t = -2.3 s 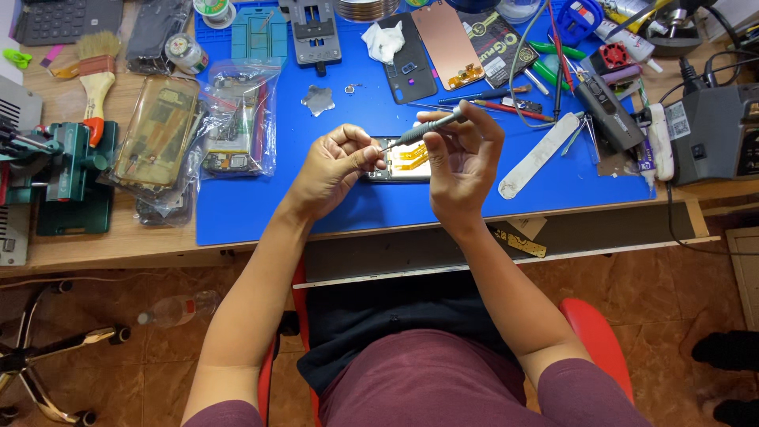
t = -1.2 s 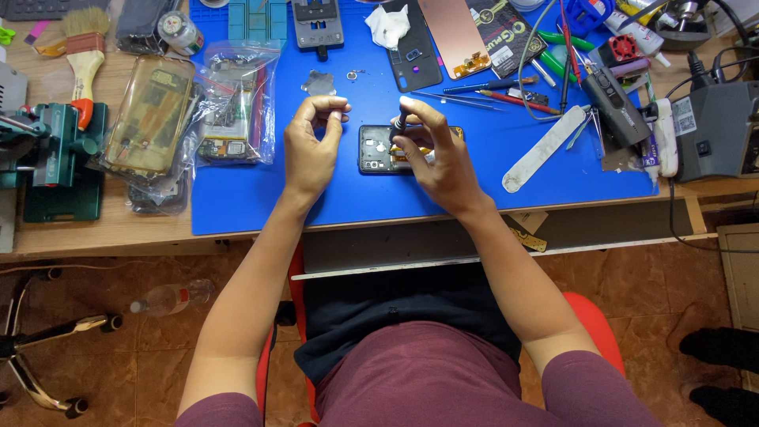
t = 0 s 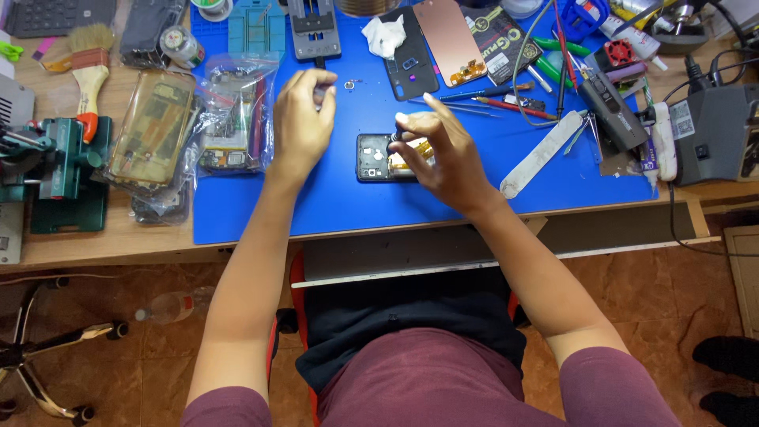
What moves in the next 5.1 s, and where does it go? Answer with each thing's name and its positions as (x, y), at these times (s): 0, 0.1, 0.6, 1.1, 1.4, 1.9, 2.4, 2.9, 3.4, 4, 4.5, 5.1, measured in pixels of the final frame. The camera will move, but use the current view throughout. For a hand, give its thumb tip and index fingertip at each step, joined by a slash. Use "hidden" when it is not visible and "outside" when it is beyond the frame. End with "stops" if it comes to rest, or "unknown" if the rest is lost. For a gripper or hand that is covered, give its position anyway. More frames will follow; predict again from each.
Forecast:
gray precision screwdriver: (398, 134) (393, 133) (402, 133) (393, 129) (388, 133) (420, 113) (412, 89) (388, 95) (381, 102) (365, 119) (365, 119) (385, 102)
left hand: (330, 90)/(336, 79) (342, 78)/(348, 73) (340, 88)/(349, 88) (347, 95)/(344, 91) (352, 95)/(347, 95) (357, 83)/(347, 68) (357, 124)/(353, 100) (357, 128)/(351, 109) (359, 134)/(349, 113) (353, 150)/(354, 129) (341, 141)/(346, 121) (354, 151)/(356, 138)
right hand: (390, 151)/(402, 127) (396, 151)/(395, 129) (396, 145)/(407, 127) (385, 147)/(389, 119) (388, 148)/(391, 120) (412, 133)/(440, 96) (404, 107)/(448, 59) (381, 113)/(415, 65) (377, 120)/(406, 76) (364, 137)/(370, 95) (366, 135)/(371, 88) (379, 116)/(410, 69)

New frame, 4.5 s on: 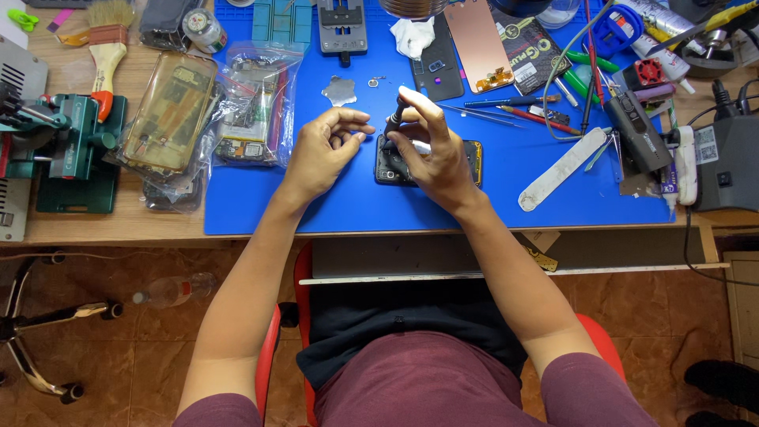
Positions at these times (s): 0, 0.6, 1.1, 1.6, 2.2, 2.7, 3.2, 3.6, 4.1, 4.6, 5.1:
gray precision screwdriver: (395, 119) (416, 103) (419, 102) (414, 109) (414, 110) (404, 117) stops
left hand: (363, 138)/(371, 119) (378, 150)/(380, 137) (379, 145)/(376, 144) (380, 143)/(378, 140) (381, 141)/(379, 139) (382, 138)/(380, 137) (384, 145)/(383, 136) (363, 127)/(370, 122) (363, 131)/(370, 128) (368, 138)/(379, 131) (368, 139)/(380, 133)
right hand: (392, 135)/(405, 88) (408, 117)/(445, 71) (409, 121)/(445, 76) (405, 126)/(440, 80) (405, 129)/(440, 83) (398, 133)/(427, 94) (398, 135)/(427, 92) (400, 127)/(424, 86) stops

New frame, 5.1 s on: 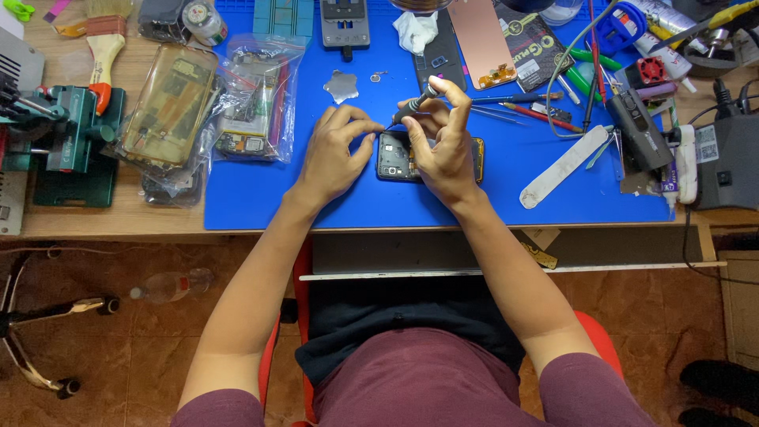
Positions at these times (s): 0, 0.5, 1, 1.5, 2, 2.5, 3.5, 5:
gray precision screwdriver: (410, 108) (406, 108) (405, 107) (392, 110) (390, 113) (400, 108) (389, 119) hidden
right hand: (406, 122)/(431, 85) (401, 124)/(423, 85) (402, 122)/(424, 82) (393, 122)/(394, 96) (387, 121)/(394, 99) (380, 119)/(405, 98) (406, 127)/(385, 103) (368, 106)/(414, 116)

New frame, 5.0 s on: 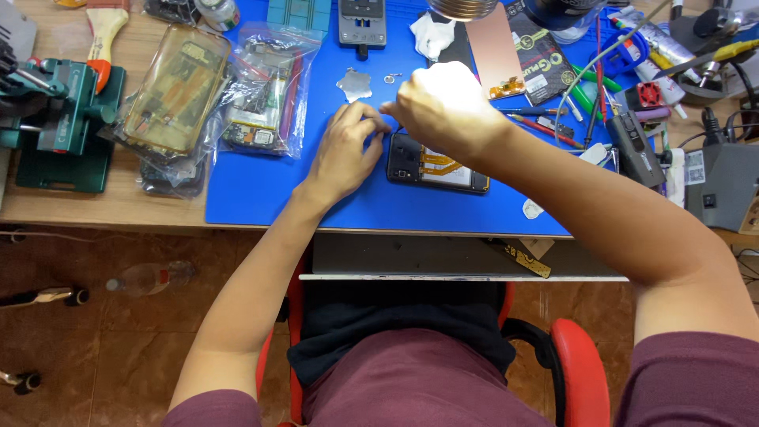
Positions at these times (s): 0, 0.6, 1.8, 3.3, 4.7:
gray precision screwdriver: hidden hidden (511, 120) (446, 155) (410, 158)
left hand: (379, 135)/(389, 130) (383, 137)/(392, 131) (389, 88)/(401, 82) (397, 136)/(390, 127) (375, 183)/(396, 158)
right hand: (384, 106)/(429, 120) (394, 114)/(420, 115) (504, 116)/(513, 108) (443, 162)/(450, 148) (404, 166)/(409, 155)

